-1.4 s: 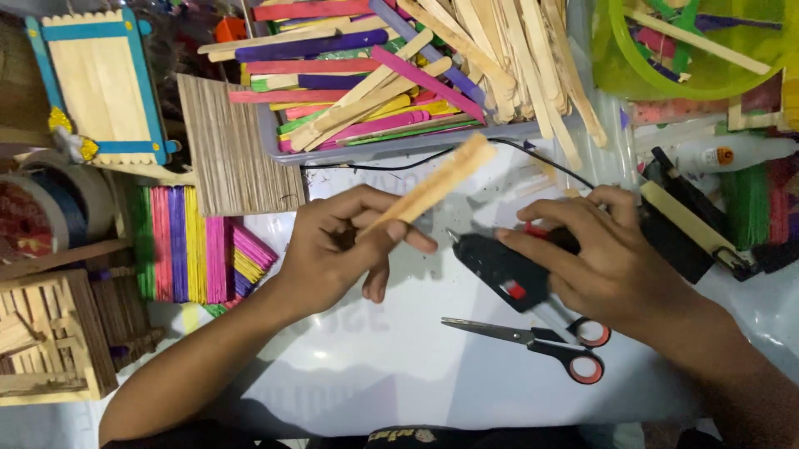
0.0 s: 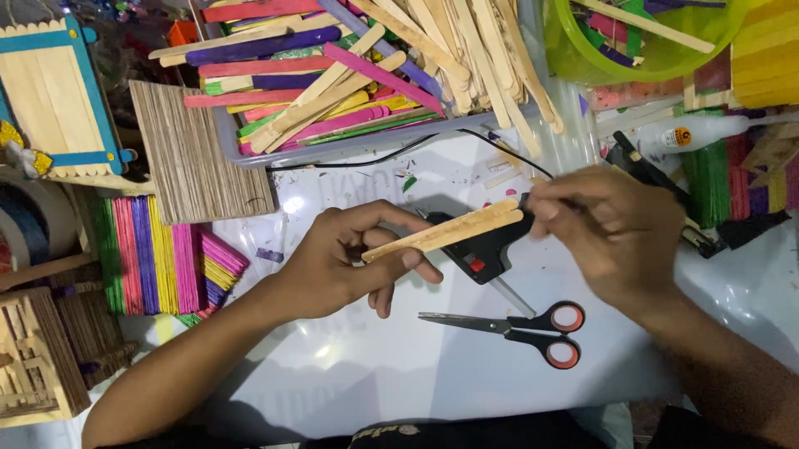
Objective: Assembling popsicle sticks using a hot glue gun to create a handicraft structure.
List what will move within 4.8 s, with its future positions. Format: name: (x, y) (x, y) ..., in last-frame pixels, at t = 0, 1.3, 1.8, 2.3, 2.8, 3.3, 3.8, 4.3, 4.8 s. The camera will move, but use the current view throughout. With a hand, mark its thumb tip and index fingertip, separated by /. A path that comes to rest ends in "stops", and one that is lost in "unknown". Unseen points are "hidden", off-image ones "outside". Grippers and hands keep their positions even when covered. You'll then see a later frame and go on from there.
pair of plain wooden popsicle sticks: (443, 232) (457, 225) (413, 231) (337, 241) stops
left hand: (414, 258)/(432, 236) (359, 262)/(371, 226) (325, 241)/(341, 214) (272, 216)/(284, 207) (301, 238)/(275, 231) (375, 207)/(341, 208) (280, 59)/(253, 84) (367, 81)/(354, 53) (361, 67)/(381, 7)
right hand: (540, 201)/(542, 193) (527, 232)/(550, 195) (526, 221)/(528, 190) (499, 227)/(489, 217) (522, 202)/(530, 211) (571, 183)/(570, 165) (487, 109)/(476, 57) (469, 67)/(457, 55) (471, 43)/(453, 37)

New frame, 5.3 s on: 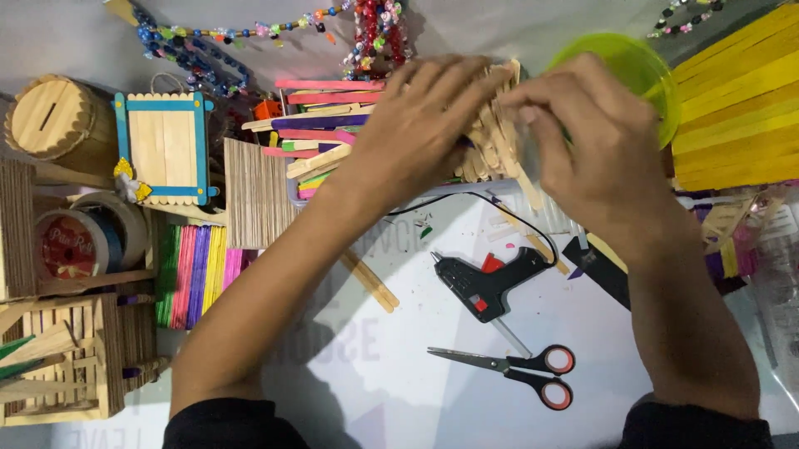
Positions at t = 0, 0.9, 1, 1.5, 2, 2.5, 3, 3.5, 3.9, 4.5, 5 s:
pair of plain wooden popsicle sticks: hidden hidden hidden hidden hidden (490, 132) (533, 116) (539, 81) (503, 100) (462, 111) (450, 149)
wooden popsicle stick with dark marks: hidden hidden hidden hidden hidden hidden hidden hidden (429, 88) (412, 69) (418, 117)
left hand: (463, 143)/(505, 67) (453, 113)/(489, 109) (440, 122)/(479, 113) (455, 107)/(485, 75) (467, 109)/(496, 77) (430, 92)/(463, 64) (419, 124)/(434, 86) (447, 118)/(447, 79) (426, 109)/(427, 97) (384, 151)/(379, 139) (444, 183)/(445, 137)
right hand: (528, 104)/(511, 93) (683, 44)/(671, 49) (631, 87)/(636, 49) (520, 224)/(493, 135) (513, 134)/(512, 81) (525, 158)/(533, 150) (577, 115)/(576, 105) (605, 79)/(608, 67) (547, 94)/(563, 95) (516, 119)/(521, 105) (540, 148)/(556, 152)

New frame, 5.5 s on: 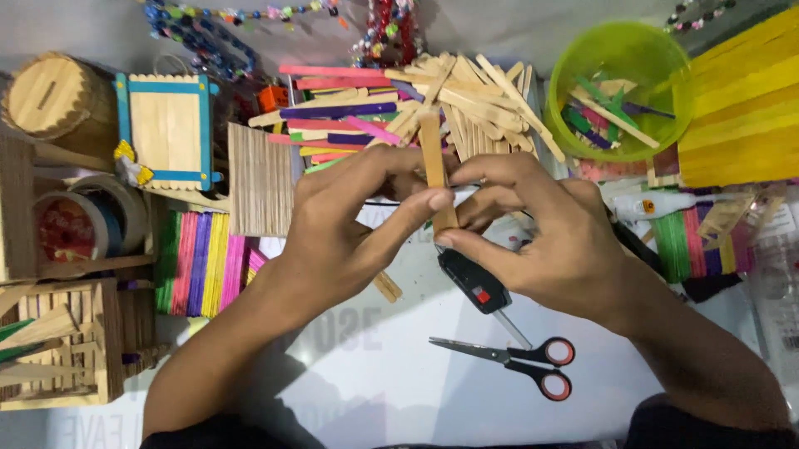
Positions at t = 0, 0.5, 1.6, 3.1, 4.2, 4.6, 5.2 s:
pair of plain wooden popsicle sticks: (436, 171) (483, 196) (472, 209) (504, 228) (497, 218) (499, 222) (497, 229)
left hand: (443, 198)/(440, 169) (477, 226)/(471, 198) (480, 220)/(481, 209) (492, 249)/(485, 225) (488, 235)/(482, 200) (490, 242)/(489, 206) (491, 246)/(489, 213)
right hand: (443, 244)/(456, 176) (488, 256)/(519, 175) (471, 263)/(493, 195) (520, 212)/(522, 209) (513, 222)/(508, 196) (510, 224)/(532, 173) (505, 224)/(526, 174)

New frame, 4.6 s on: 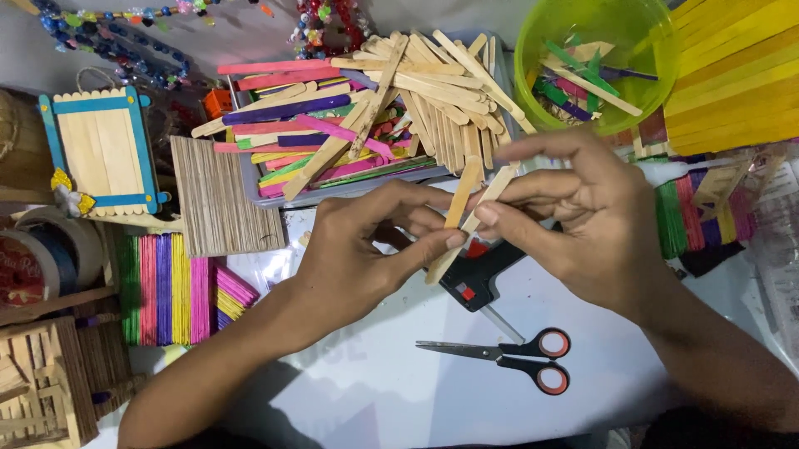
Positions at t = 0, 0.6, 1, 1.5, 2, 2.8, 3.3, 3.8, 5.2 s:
right hand: (479, 219)/(497, 160) (474, 219)/(491, 161) (479, 216)/(488, 159) (481, 212)/(493, 192) (477, 211)/(475, 201) (477, 208)/(476, 209) (473, 202)/(465, 202) (474, 204)/(467, 203) (480, 200)/(469, 202)

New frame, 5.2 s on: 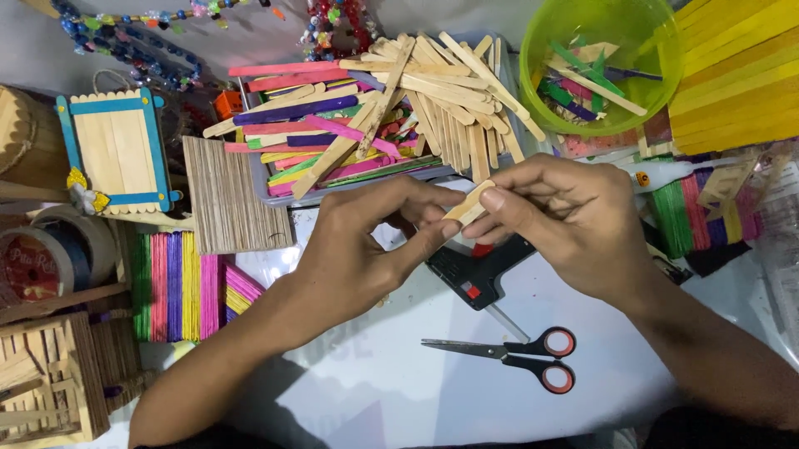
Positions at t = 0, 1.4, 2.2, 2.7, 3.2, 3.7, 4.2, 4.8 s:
black hot glue gun: (476, 271) (476, 271) (476, 271) (476, 271) (474, 289) (519, 275) (517, 250) (522, 249)
pair of plain wooden popsicle sticks: (457, 217) (452, 200) (445, 195) (401, 182) (380, 171) (422, 192) (438, 210) (438, 212)
left hand: (454, 231)/(461, 199) (444, 209)/(436, 216) (437, 204)/(430, 215) (398, 188)/(389, 199) (376, 177)/(368, 190) (416, 200)/(409, 212) (430, 217)/(426, 225) (430, 218)/(422, 228)
right hand: (485, 197)/(475, 200) (487, 204)/(485, 179) (525, 174)/(509, 154) (542, 261)/(481, 239) (508, 277)/(474, 253) (522, 288)/(516, 216) (519, 240)/(523, 210) (521, 245)/(533, 217)

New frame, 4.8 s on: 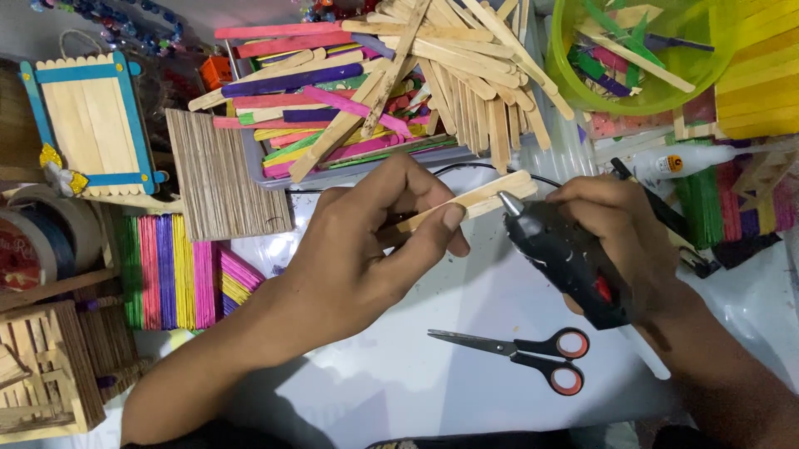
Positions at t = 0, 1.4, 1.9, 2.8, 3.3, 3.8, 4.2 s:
black hot glue gun: (566, 258) (574, 261) (558, 260) (578, 259) (564, 271) (550, 275) (546, 276)
right hand: (546, 239)/(561, 209) (546, 236)/(573, 208) (534, 233)/(558, 204) (557, 220)/(584, 207) (543, 239)/(566, 212) (542, 248)/(545, 219) (533, 244)/(545, 218)

